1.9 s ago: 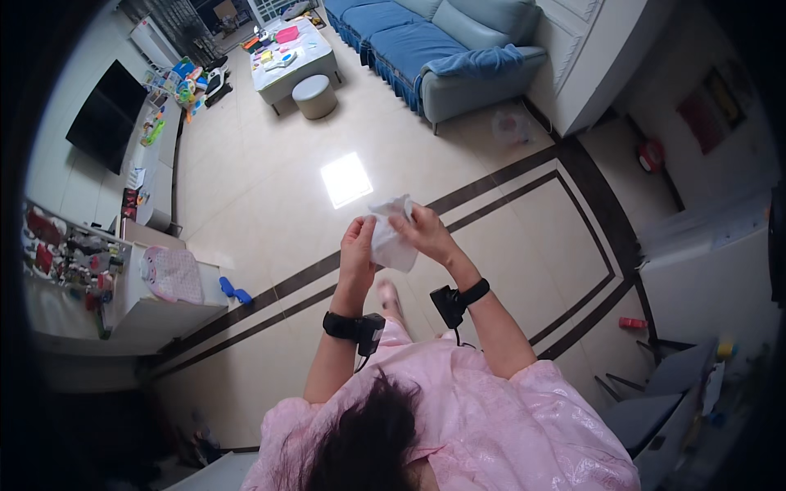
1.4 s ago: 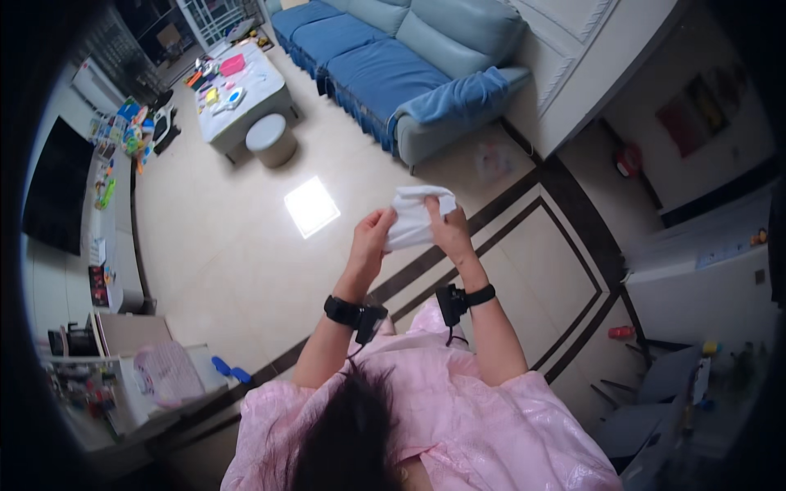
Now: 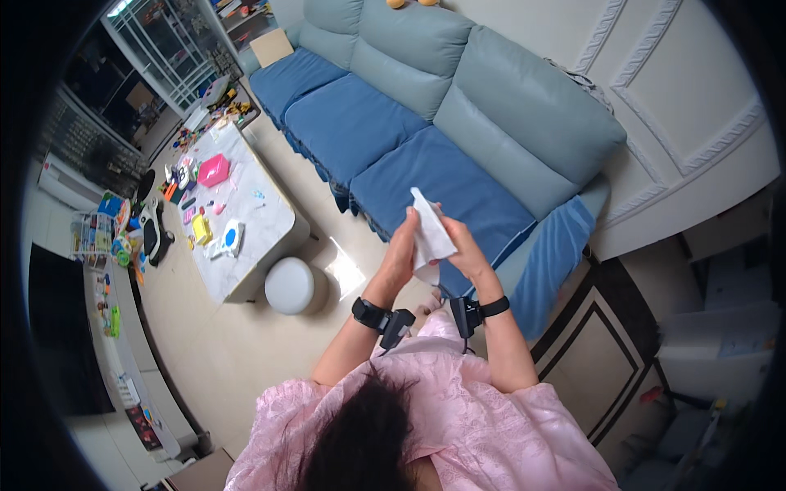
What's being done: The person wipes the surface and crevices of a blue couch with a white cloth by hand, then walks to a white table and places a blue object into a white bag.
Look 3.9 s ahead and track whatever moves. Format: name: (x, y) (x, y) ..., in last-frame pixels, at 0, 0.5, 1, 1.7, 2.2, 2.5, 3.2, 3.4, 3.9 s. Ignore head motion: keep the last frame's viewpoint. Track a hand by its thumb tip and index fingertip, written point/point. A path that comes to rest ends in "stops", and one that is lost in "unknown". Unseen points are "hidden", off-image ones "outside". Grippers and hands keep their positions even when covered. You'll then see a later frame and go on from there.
white cloth wipe: (430, 232) (393, 151) (465, 161) (484, 145) (479, 144) (463, 131) (525, 182) (516, 182) (469, 160)
left hand: (411, 208)/(436, 210) (380, 118)/(408, 129) (468, 146)/(471, 152) (476, 136)/(475, 139) (476, 131)/(473, 136) (463, 120)/(456, 125) (521, 170)/(521, 177) (509, 173)/(507, 179) (460, 149)/(457, 155)
right hand: (431, 220)/(419, 216) (389, 146)/(394, 145) (471, 153)/(480, 163) (500, 153)/(497, 156) (487, 146)/(492, 158) (476, 131)/(475, 133) (538, 183)/(538, 185) (521, 183)/(519, 187) (476, 162)/(475, 164)

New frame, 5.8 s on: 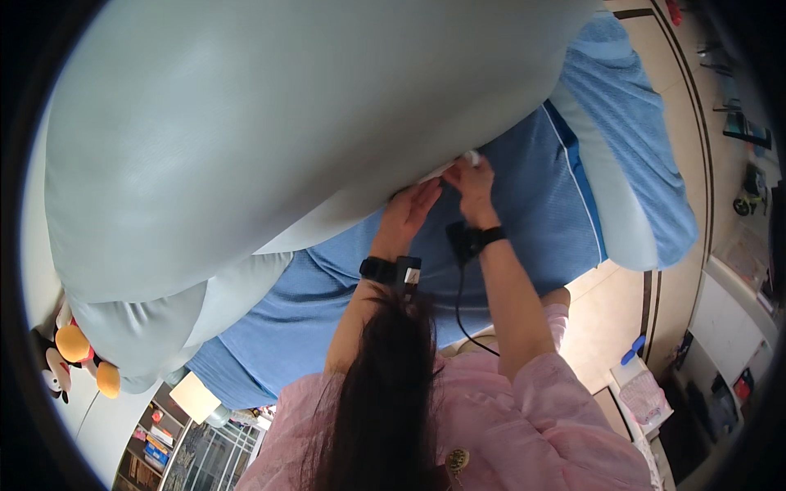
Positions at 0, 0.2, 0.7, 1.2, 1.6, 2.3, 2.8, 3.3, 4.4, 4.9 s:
white cloth wipe: (450, 167) (466, 155) (420, 153) (520, 71) (427, 128) (529, 124) (534, 101) (460, 111) outside hidden
left hand: (410, 183)/(417, 175) (438, 163)/(442, 151) (414, 168)/(424, 156) (387, 152)/(416, 149) (360, 150)/(401, 150) (355, 147)/(402, 149) (355, 150)/(395, 148) (386, 149)/(420, 156) (148, 137)/(200, 78) (143, 162)/(188, 113)
right hand: (454, 157)/(454, 156) (489, 138)/(487, 138) (427, 134)/(431, 129) (529, 61)/(536, 60) (436, 113)/(443, 92) (516, 119)/(517, 108) (535, 98)/(509, 98) (472, 105)/(465, 97) (179, 81)/(171, 3) unknown

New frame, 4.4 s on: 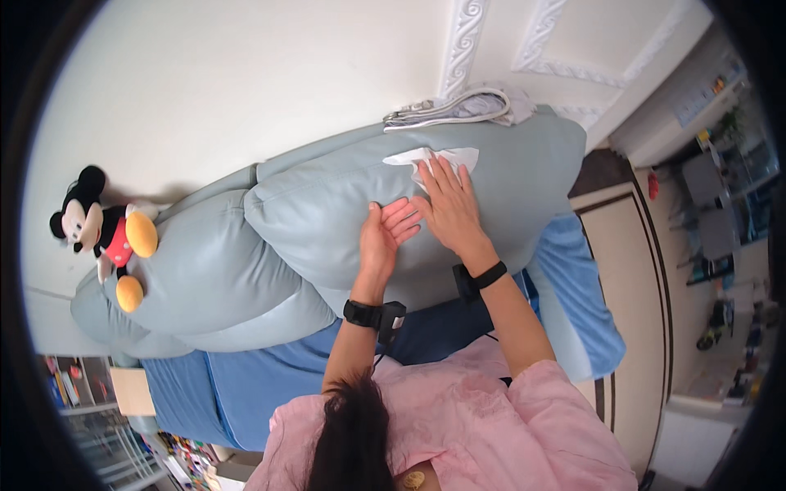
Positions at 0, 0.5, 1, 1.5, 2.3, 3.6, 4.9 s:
white cloth wipe: (432, 162) (463, 133) (462, 134) (552, 118) (527, 198) (480, 230) (472, 146)
left hand: (371, 200)/(405, 197) (360, 207)/(391, 206) (358, 205)/(387, 205) (370, 199)/(402, 191) (366, 200)/(397, 190) (375, 205)/(412, 195) (330, 220)/(348, 203)
right hand: (415, 199)/(424, 164) (442, 169)/(454, 137) (446, 163)/(455, 136) (544, 129)/(551, 119) (501, 221)/(519, 198) (499, 216)/(481, 216) (448, 179)/(467, 148)

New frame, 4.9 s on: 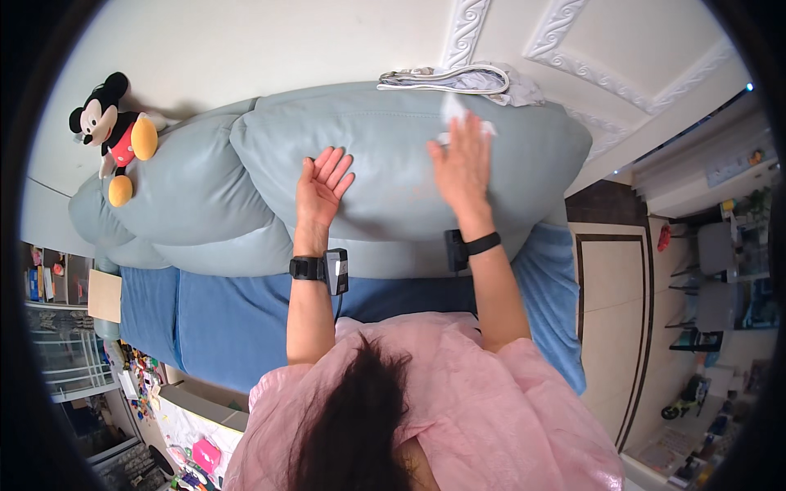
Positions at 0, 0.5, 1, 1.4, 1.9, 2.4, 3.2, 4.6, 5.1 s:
white cloth wipe: (462, 119) (428, 127) (356, 150) (339, 178) (355, 164) (343, 158) (254, 176) (288, 197) (404, 164)
left hand: (307, 159)/(330, 148) (308, 158)/(335, 148) (295, 163)/(327, 151) (319, 167)/(323, 169) (272, 178)/(271, 172) (348, 161)/(326, 135) (278, 175)/(253, 170) (299, 190)/(289, 192) (427, 193)/(408, 152)
right hand: (429, 145)/(457, 121) (398, 159)/(419, 126) (364, 176)/(365, 147) (356, 154)/(354, 158) (386, 129)/(389, 127) (400, 129)/(406, 108) (400, 126)/(403, 108) (407, 124)/(409, 107) (455, 99)/(425, 95)

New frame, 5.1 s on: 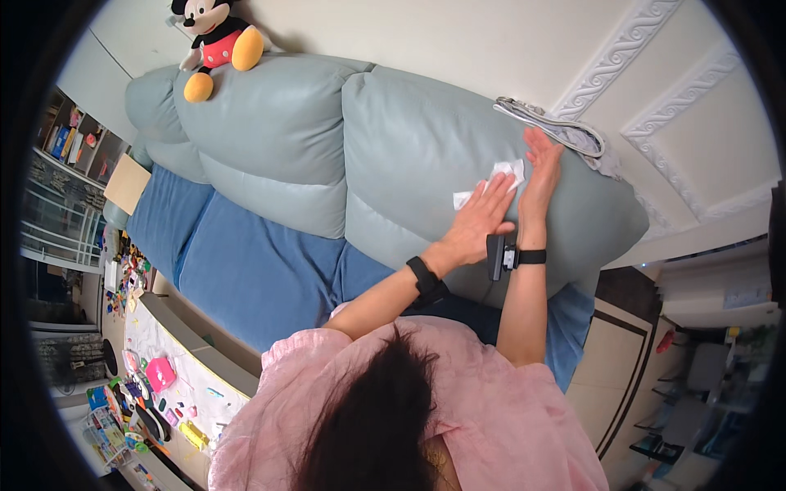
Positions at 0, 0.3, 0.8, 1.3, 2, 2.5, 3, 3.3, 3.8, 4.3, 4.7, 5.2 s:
white cloth wipe: (494, 183) (414, 130) (523, 170) (518, 172) (571, 180) (562, 173) (549, 190) (512, 164) (510, 180) (455, 175) (448, 176) (442, 144)
left hand: (503, 216)/(501, 174) (430, 160)/(411, 129) (501, 194)/(518, 162) (458, 140)/(455, 113) (458, 151)/(445, 115) (457, 150)/(443, 117) (455, 150)/(443, 116) (453, 146)/(447, 119) (497, 168)/(497, 160) (433, 138)/(441, 149) (435, 137)/(441, 149) (395, 105)/(389, 100)
right hand: (561, 146)/(532, 130) (577, 184)/(544, 172) (521, 177)/(516, 175) (549, 179)/(561, 165) (543, 187)/(569, 174) (547, 192)/(554, 172) (530, 198)/(547, 179) (494, 181)/(509, 158) (540, 183)/(552, 154) (508, 176)/(495, 172) (468, 186)/(475, 170) (484, 147)/(486, 142)

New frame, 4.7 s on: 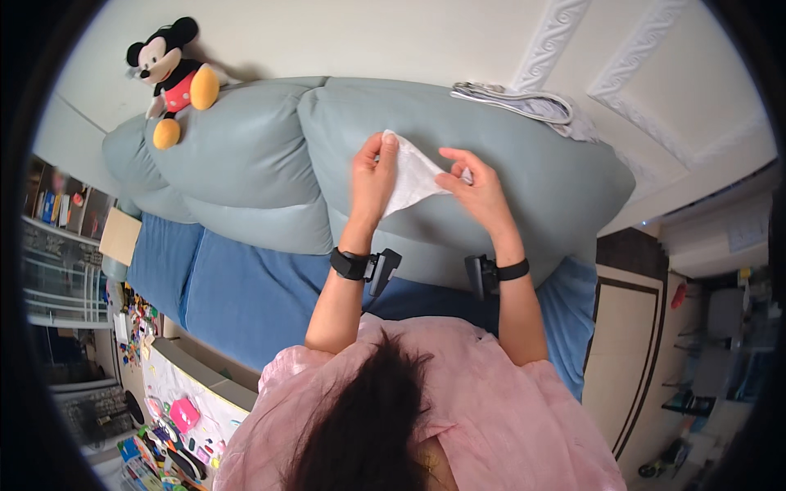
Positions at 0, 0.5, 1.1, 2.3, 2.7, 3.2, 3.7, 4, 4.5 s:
white cloth wipe: (414, 173) (403, 142) (465, 138) (474, 132) (582, 164) (470, 158) (396, 158) (512, 192) (400, 156)
left hand: (393, 136)/(402, 147) (350, 113)/(345, 109) (467, 161)/(467, 129) (479, 163)/(480, 132) (577, 192)/(586, 166) (464, 192)/(470, 160) (413, 186)/(396, 155) (502, 218)/(509, 188) (383, 195)/(373, 165)
right hand: (436, 178)/(441, 161) (446, 137)/(448, 131) (457, 175)/(482, 143) (465, 168)/(487, 138) (569, 191)/(587, 175) (451, 193)/(479, 164) (399, 195)/(409, 161) (495, 224)/(512, 195) (379, 201)/(383, 165)

